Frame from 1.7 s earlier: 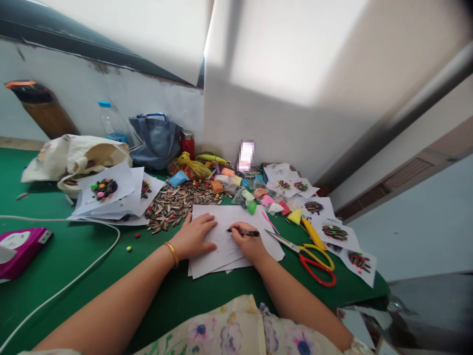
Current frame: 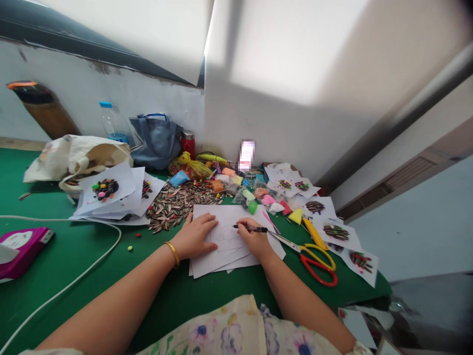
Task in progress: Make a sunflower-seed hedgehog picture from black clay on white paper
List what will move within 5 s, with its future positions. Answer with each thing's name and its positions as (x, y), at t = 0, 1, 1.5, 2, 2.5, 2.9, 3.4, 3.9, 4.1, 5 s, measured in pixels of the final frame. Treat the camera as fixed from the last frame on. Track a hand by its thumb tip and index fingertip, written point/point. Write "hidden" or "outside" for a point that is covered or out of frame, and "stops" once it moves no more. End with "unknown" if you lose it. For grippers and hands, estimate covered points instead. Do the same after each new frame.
right hand: (240, 225)/(237, 224) (240, 226)/(236, 225) (240, 226)/(235, 226) (242, 225)/(237, 225) (241, 227)/(237, 227) (242, 225)/(238, 226) (237, 231)/(232, 232) (235, 231)/(230, 232) (236, 231)/(231, 231) (239, 228)/(235, 229)

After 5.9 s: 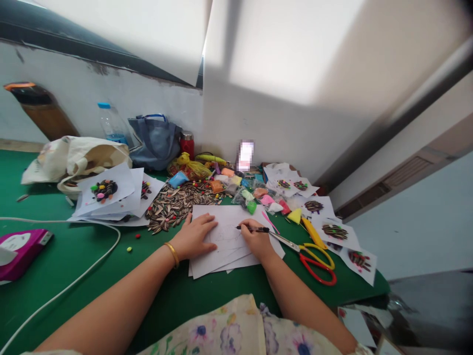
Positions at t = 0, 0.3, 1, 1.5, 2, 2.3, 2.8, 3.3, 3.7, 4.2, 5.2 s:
black pen: (253, 229) (253, 229) (247, 237) (246, 236) (248, 234) (248, 234) (250, 233) (252, 231) (253, 230) (255, 230) (245, 240)
right hand: (243, 226)/(239, 227) (244, 227)/(239, 228) (237, 234)/(232, 235) (236, 234)/(231, 235) (238, 232)/(234, 233) (238, 232)/(233, 233) (241, 230)/(236, 233) (243, 229)/(238, 231) (244, 228)/(240, 230) (246, 227)/(242, 229) (235, 237)/(230, 238)

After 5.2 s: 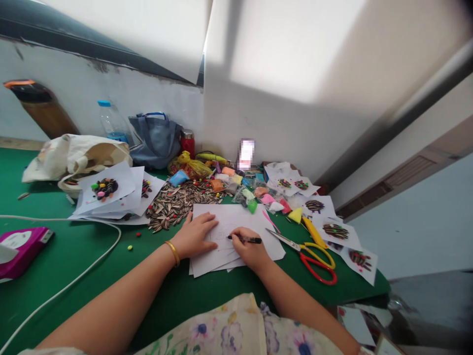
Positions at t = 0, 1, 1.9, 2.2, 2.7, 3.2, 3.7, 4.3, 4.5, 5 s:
black pen: (245, 239) (251, 238) (251, 237) (252, 235) (254, 234) (255, 233) (253, 237) stops
right hand: (235, 236)/(231, 237) (241, 234)/(236, 235) (243, 233)/(238, 234) (244, 231)/(239, 232) (245, 230)/(240, 232) (247, 229)/(242, 231) (243, 234)/(238, 235) stops

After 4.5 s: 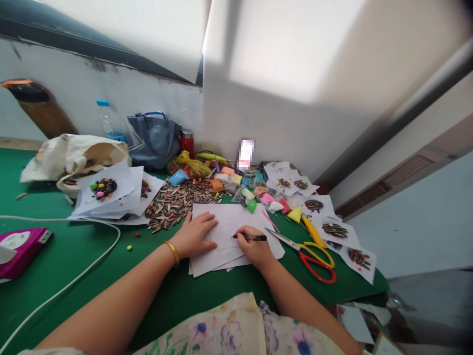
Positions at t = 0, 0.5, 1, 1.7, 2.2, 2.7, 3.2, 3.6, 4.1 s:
black pen: (250, 238) (252, 236) (254, 235) (258, 233) (260, 231) (259, 231) (252, 236) (253, 230) (262, 235)
right hand: (240, 234)/(235, 236) (243, 233)/(238, 235) (245, 232)/(240, 234) (248, 230)/(243, 232) (250, 227)/(245, 229) (250, 229)/(246, 232) (241, 231)/(237, 229) (247, 227)/(244, 217) (268, 228)/(258, 217)

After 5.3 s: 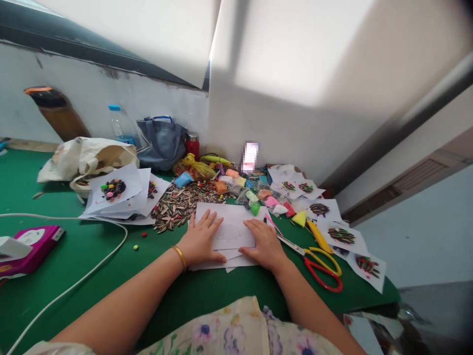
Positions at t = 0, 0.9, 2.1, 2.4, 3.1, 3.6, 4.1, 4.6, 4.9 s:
small bag of white clay: (279, 210) (279, 210) (279, 210) (278, 209) (251, 218) (232, 234) (232, 231) (231, 234) (232, 237)
right hand: (242, 250)/(245, 223) (246, 244)/(248, 226) (256, 231)/(254, 222) (285, 216)/(278, 205) (256, 219)/(251, 217) (235, 236)/(230, 228) (234, 234)/(230, 227) (234, 234)/(228, 234) (233, 237)/(229, 241)

